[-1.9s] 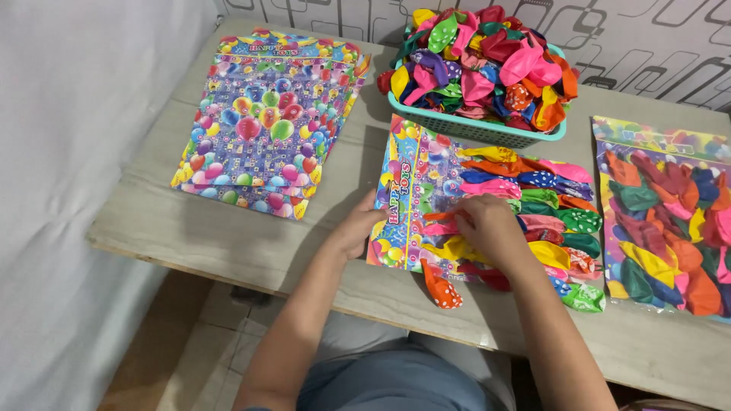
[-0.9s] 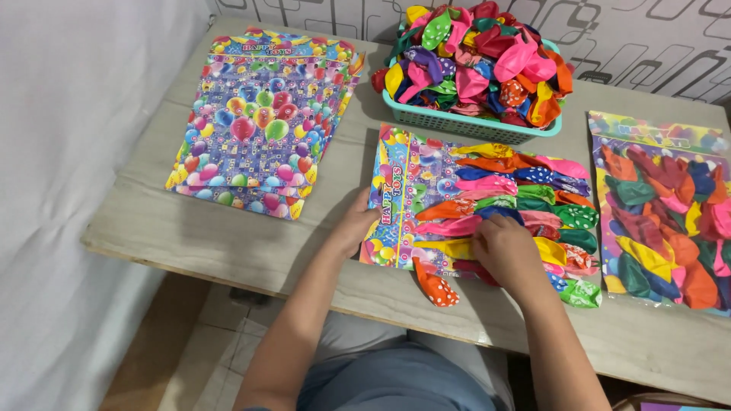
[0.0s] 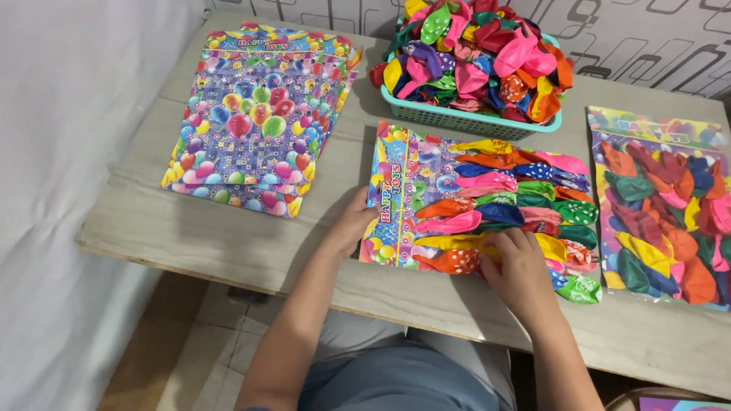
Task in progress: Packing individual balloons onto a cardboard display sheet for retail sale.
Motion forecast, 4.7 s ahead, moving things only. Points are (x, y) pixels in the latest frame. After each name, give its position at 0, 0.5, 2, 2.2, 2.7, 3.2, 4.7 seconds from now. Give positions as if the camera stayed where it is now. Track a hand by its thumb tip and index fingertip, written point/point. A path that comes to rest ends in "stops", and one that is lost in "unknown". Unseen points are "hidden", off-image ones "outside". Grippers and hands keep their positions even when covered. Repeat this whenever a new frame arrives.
green polka-dot balloon: hidden hidden (440, 83) (436, 84) (454, 157) (453, 167) (428, 146)
left hand: (382, 212)/(382, 187) (380, 210)/(381, 188) (403, 131)/(412, 112) (404, 142)/(416, 126) (455, 174)/(449, 140) (436, 157)/(440, 146) (423, 150)/(410, 120)
right hand: (485, 259)/(487, 245) (475, 263)/(476, 249) (444, 113)/(438, 98) (450, 106)/(445, 91) (455, 160)/(451, 144) (471, 171)/(462, 154) (431, 148)/(429, 147)

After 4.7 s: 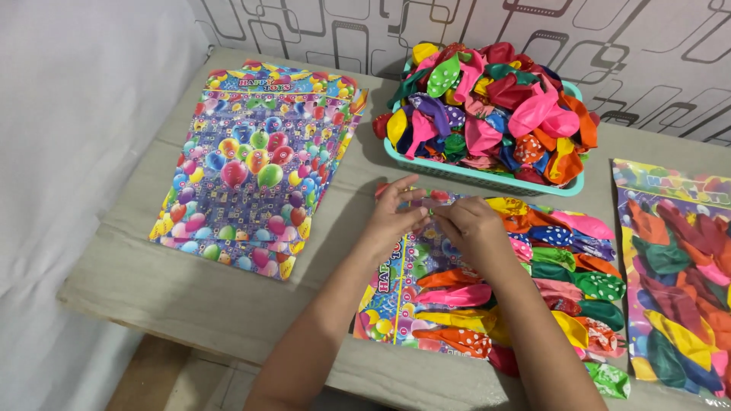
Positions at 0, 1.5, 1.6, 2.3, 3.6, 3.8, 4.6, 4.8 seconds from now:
green polka-dot balloon: (432, 211) hidden hidden hidden (454, 201) (458, 200) stops
navy blue balloon: hidden hidden hidden hidden hidden hidden (552, 142) (509, 175)
left hand: (426, 212)/(414, 177) (404, 206)/(412, 179) (405, 207)/(412, 180) (404, 210)/(412, 181) (404, 211)/(404, 182) (398, 208)/(383, 178) (402, 197)/(406, 175) (422, 204)/(431, 184)
right hand: (435, 215)/(433, 214) (442, 195)/(445, 192) (443, 194)/(445, 193) (445, 200)/(444, 196) (472, 206)/(470, 200) (483, 195)/(484, 190) (556, 176)/(564, 150) (525, 183)/(526, 171)

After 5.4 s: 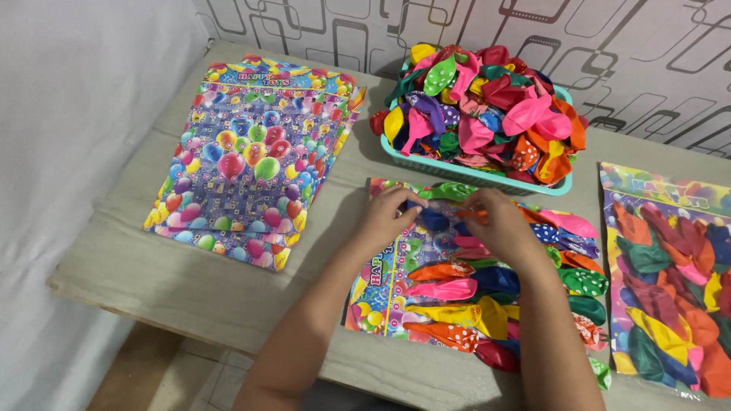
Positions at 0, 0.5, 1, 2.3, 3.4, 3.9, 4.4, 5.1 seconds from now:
navy blue balloon: (434, 218) (429, 210) (430, 205) (432, 204) (446, 209) (447, 208) (457, 216) (456, 220)
left hand: (421, 208)/(425, 201) (425, 211)/(432, 194) (424, 210)/(425, 180) (398, 204)/(385, 176) (406, 207)/(410, 196) (403, 205)/(406, 192) (398, 208)/(399, 197) (388, 197)/(375, 170)
right hand: (468, 221)/(468, 205) (442, 216)/(438, 201) (432, 207)/(429, 197) (430, 207)/(430, 203) (435, 204)/(436, 202) (440, 206)/(439, 198) (465, 211)/(466, 210) (510, 183)/(526, 161)

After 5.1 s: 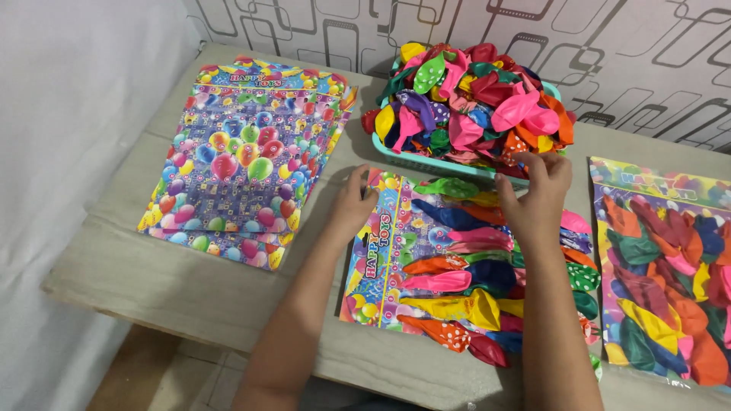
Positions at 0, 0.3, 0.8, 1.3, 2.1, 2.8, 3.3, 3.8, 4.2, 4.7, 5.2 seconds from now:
purple balloon: (417, 106) (417, 106) (417, 106) (417, 106) (452, 158) (433, 206) (428, 206) (424, 204) (443, 208) (425, 213) (427, 215)
left hand: (381, 194)/(369, 168) (375, 192)/(365, 168) (380, 188)/(380, 163) (393, 191)/(401, 174) (390, 190)/(398, 175) (431, 214)/(435, 197) (423, 210)/(427, 200) (419, 212)/(420, 189) (383, 199)/(365, 175) (402, 208)/(403, 208) (403, 208)/(402, 209)
right hand: (501, 178)/(516, 156) (489, 178)/(500, 159) (484, 153)/(497, 134) (486, 164)/(487, 152) (463, 170)/(459, 156) (434, 210)/(434, 206) (431, 214)/(427, 207) (432, 211)/(429, 209) (449, 210)/(447, 208) (421, 214)/(422, 211) (424, 215)/(424, 212)

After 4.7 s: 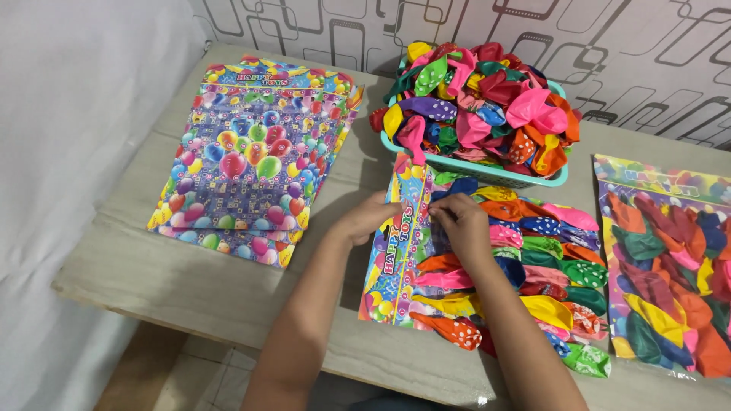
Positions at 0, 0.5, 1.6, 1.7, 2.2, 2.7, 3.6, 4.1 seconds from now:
purple balloon: (433, 210) (435, 212) (449, 216) stops
left hand: (411, 205)/(411, 205) (412, 205)/(410, 206) (401, 210)/(403, 205) (399, 211)/(402, 204) (395, 214)/(399, 207) stops
right hand: (429, 211)/(430, 208) (432, 212)/(432, 209) (466, 202)/(462, 194) (467, 202)/(464, 185) (473, 203)/(472, 204) (481, 204)/(468, 192) (468, 212)/(470, 200) (468, 217)/(457, 198)

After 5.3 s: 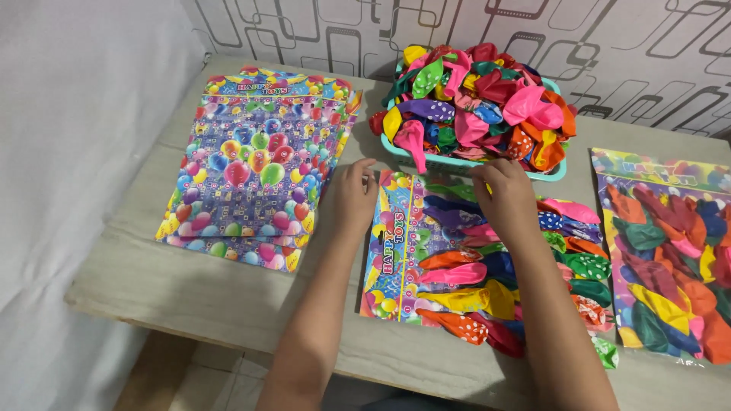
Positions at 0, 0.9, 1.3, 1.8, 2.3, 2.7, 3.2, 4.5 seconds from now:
light blue balloon: hidden (492, 140) (465, 210) (446, 211) (439, 212) (428, 218) hidden hidden
left hand: (370, 179)/(372, 161) (381, 182)/(386, 169) (424, 198)/(437, 188) (441, 218)/(443, 194) (434, 209)/(432, 189) (421, 214)/(421, 193) (393, 211)/(391, 203) (397, 232)/(400, 218)
right hand: (477, 177)/(469, 174) (523, 122)/(518, 125) (472, 204)/(472, 206) (448, 220)/(446, 205) (451, 214)/(442, 211) (437, 226)/(436, 222) (431, 254)/(429, 252) (439, 256)/(439, 248)

